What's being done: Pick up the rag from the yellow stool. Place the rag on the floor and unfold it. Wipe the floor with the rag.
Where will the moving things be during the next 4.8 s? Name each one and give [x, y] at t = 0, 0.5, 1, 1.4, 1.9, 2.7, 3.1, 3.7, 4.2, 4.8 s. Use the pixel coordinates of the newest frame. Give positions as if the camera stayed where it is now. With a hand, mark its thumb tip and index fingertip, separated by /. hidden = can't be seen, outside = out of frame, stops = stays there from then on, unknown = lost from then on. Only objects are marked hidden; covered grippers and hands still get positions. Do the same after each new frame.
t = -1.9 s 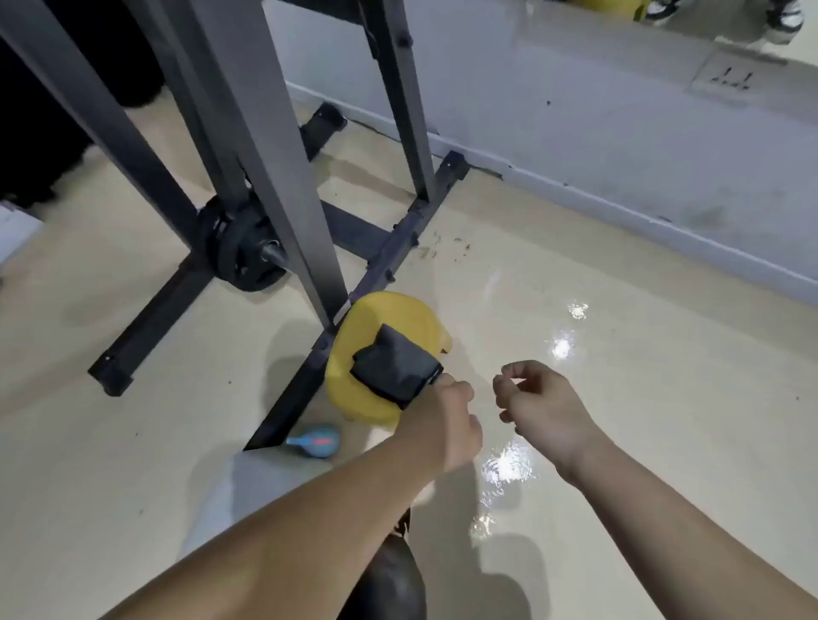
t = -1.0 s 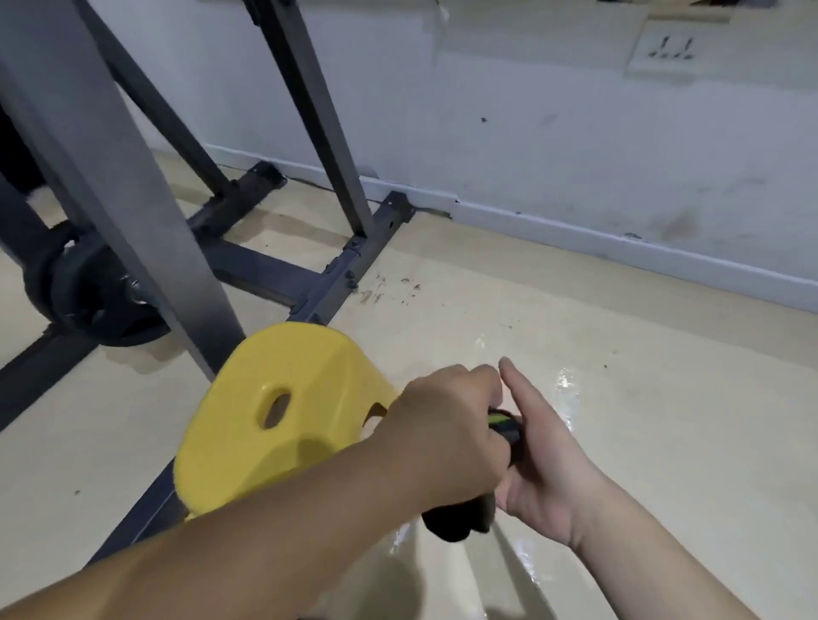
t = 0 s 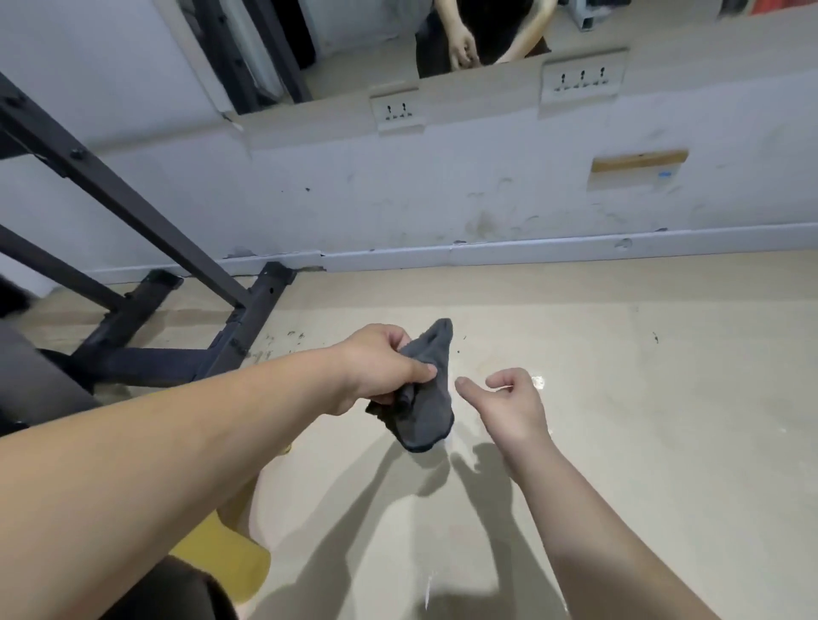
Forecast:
gray and green rag: [419, 390] [428, 411] [447, 386] [419, 364] [427, 362] [399, 347] [388, 360] [397, 291] [368, 330] [389, 305]
left hand: [436, 369]/[414, 360] [444, 413]/[445, 406] [423, 368]/[433, 368] [405, 352]/[411, 336] [374, 366]/[376, 327] [373, 369]/[375, 325] [350, 366]/[355, 320] [349, 365]/[348, 319] stops
right hand: [457, 374]/[478, 384] [451, 389]/[431, 401] [485, 401]/[473, 402] [463, 364]/[472, 356] [400, 377]/[427, 361] [383, 376]/[394, 355] [373, 393]/[381, 369] [392, 304]/[400, 295] [355, 354]/[358, 336] [381, 329]/[392, 313]

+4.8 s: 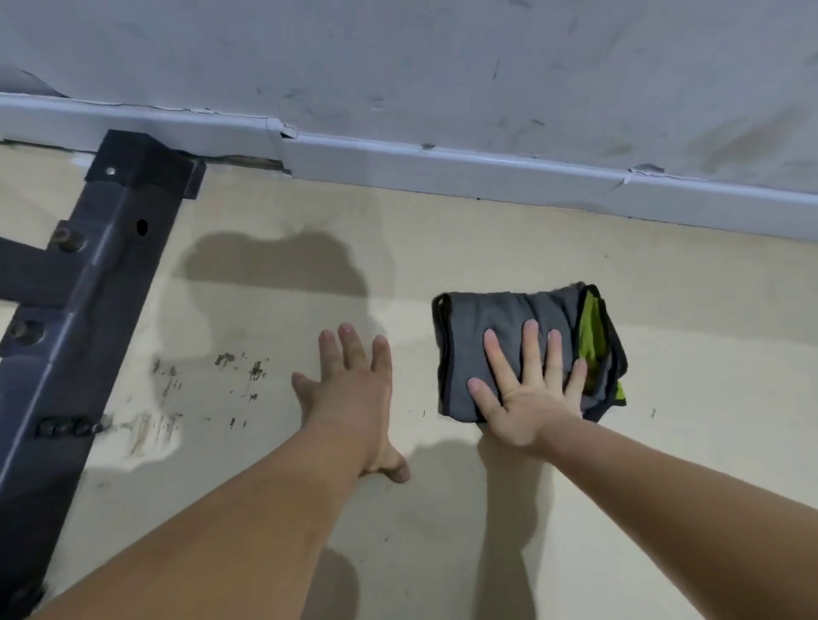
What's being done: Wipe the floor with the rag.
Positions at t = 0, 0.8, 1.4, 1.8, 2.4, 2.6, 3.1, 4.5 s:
gray and green rag: [527, 354] [714, 379] [805, 447] [725, 405] [808, 384] outside [760, 433] outside
left hand: [406, 477]/[375, 333] [629, 511]/[614, 419] [789, 499]/[760, 456] [785, 382]/[692, 363] outside outside outside/[760, 376] outside
right hand: [471, 381]/[487, 333] [677, 418]/[666, 365] outside/[786, 418] outside outside outside outside outside

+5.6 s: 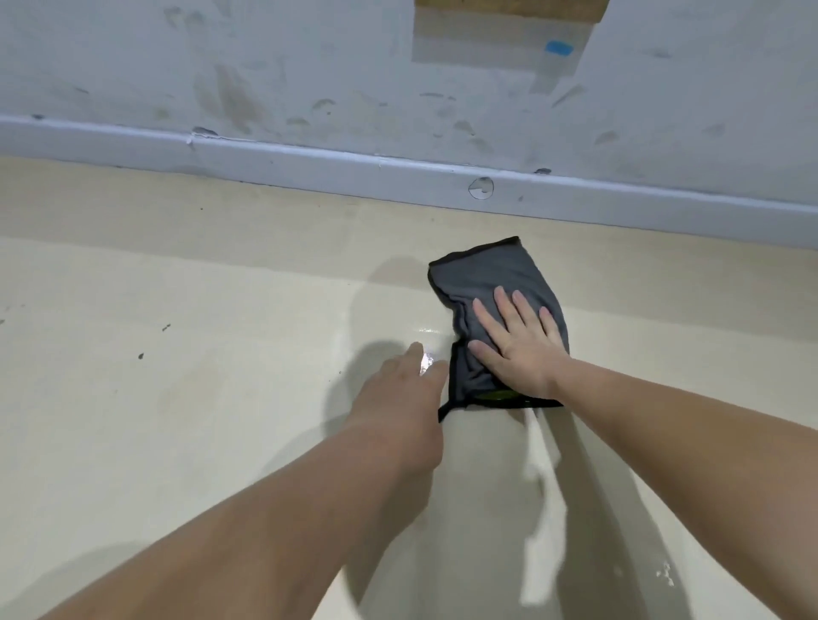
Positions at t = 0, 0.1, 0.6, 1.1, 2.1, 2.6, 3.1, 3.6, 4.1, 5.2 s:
gray and green rag: [501, 323] [522, 324] [628, 508] [647, 313] outside outside outside [809, 493] outside outside
left hand: [434, 411]/[443, 359] [458, 409]/[465, 364] [565, 460]/[550, 451] [509, 400]/[512, 363] [724, 471]/[737, 375] [717, 466]/[728, 366] [715, 440]/[752, 379] [703, 472]/[697, 440] [736, 537]/[758, 455] outside
right hand: [473, 340]/[478, 299] [497, 335]/[515, 295] [591, 532]/[600, 480] [606, 300]/[634, 285] [770, 549]/[789, 518] [807, 366]/outside [795, 396]/outside [758, 506]/[795, 466] outside outside

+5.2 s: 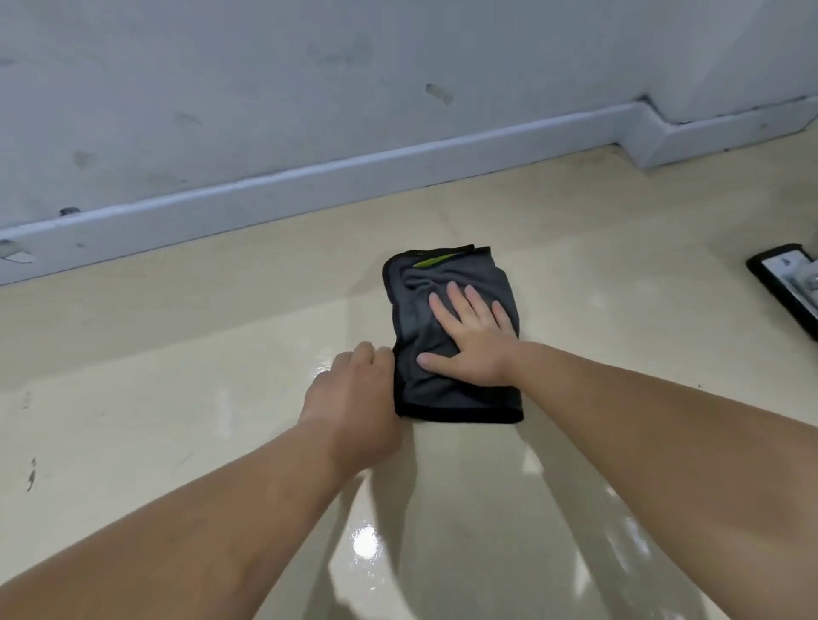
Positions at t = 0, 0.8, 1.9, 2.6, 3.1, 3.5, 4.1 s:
gray and green rag: [454, 334] [595, 461] [668, 390] [525, 539] [504, 610] [509, 617] [535, 567]
left hand: [385, 402]/[386, 379] [530, 458]/[544, 380] [550, 450]/[560, 386] [408, 499]/[446, 451] [438, 613]/[486, 568] outside/[451, 586] outside/[447, 597]
right hand: [419, 357]/[432, 294] [539, 478]/[568, 433] [629, 385]/[663, 353] [480, 580]/[510, 520] outside outside/[537, 604] [481, 578]/[503, 496]

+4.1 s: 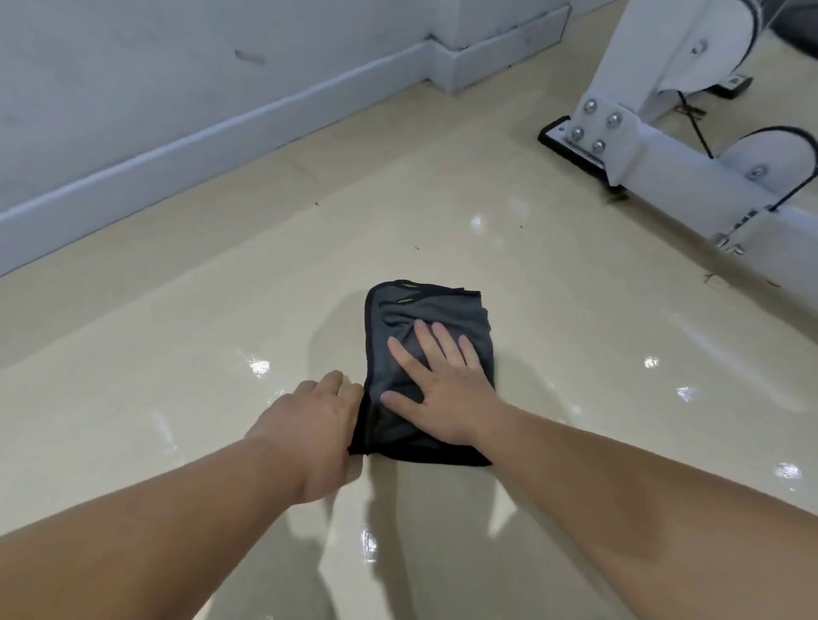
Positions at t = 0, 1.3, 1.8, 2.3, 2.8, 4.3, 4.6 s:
gray and green rag: [426, 372] outside [623, 459] [517, 431] [379, 456] outside outside
left hand: [357, 442]/[358, 404] [642, 472]/[672, 430] [464, 435]/[488, 407] [595, 491]/[591, 422] [436, 459]/[420, 410] outside/[215, 590] outside/[132, 607]
right hand: [387, 392]/[392, 337] [793, 494]/outside [560, 463]/[605, 437] [651, 447]/[643, 416] [509, 391]/[506, 378] [382, 568]/[370, 541] [337, 575]/[325, 554]

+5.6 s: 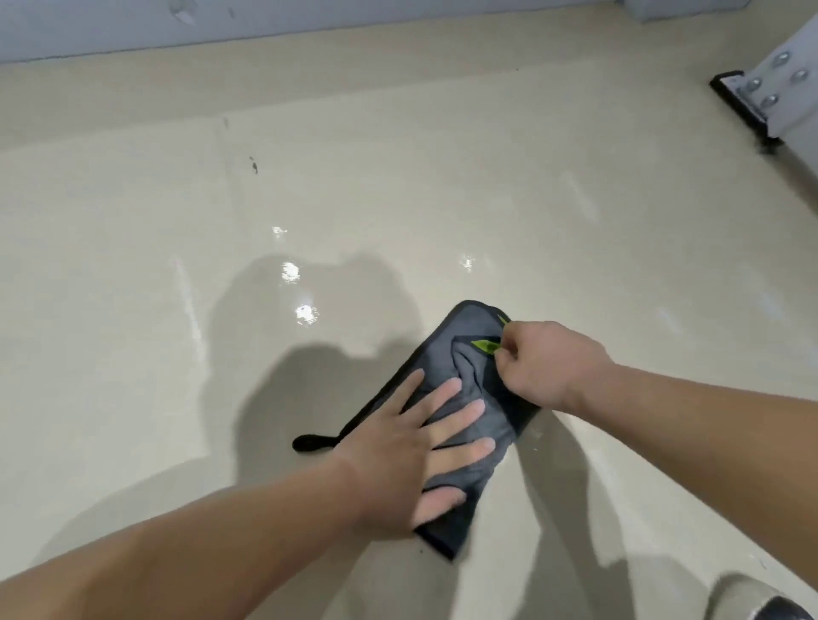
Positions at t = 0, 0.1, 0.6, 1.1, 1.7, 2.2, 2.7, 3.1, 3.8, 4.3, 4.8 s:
gray and green rag: [441, 415] [403, 399] [165, 444] [233, 539] [244, 539] outside outside outside outside outside [266, 592]
left hand: [459, 491]/[484, 438] [422, 455]/[444, 405] [233, 471]/[211, 414] [294, 588]/[274, 515] [320, 554]/[296, 480] outside outside outside outside outside outside/[326, 559]
right hand: [501, 346]/[507, 357] [471, 334]/[476, 342] [317, 357]/[310, 367] [238, 380]/[269, 381] [232, 370]/[255, 361] [80, 455]/[102, 406] outside outside outside outside [298, 518]/[315, 510]

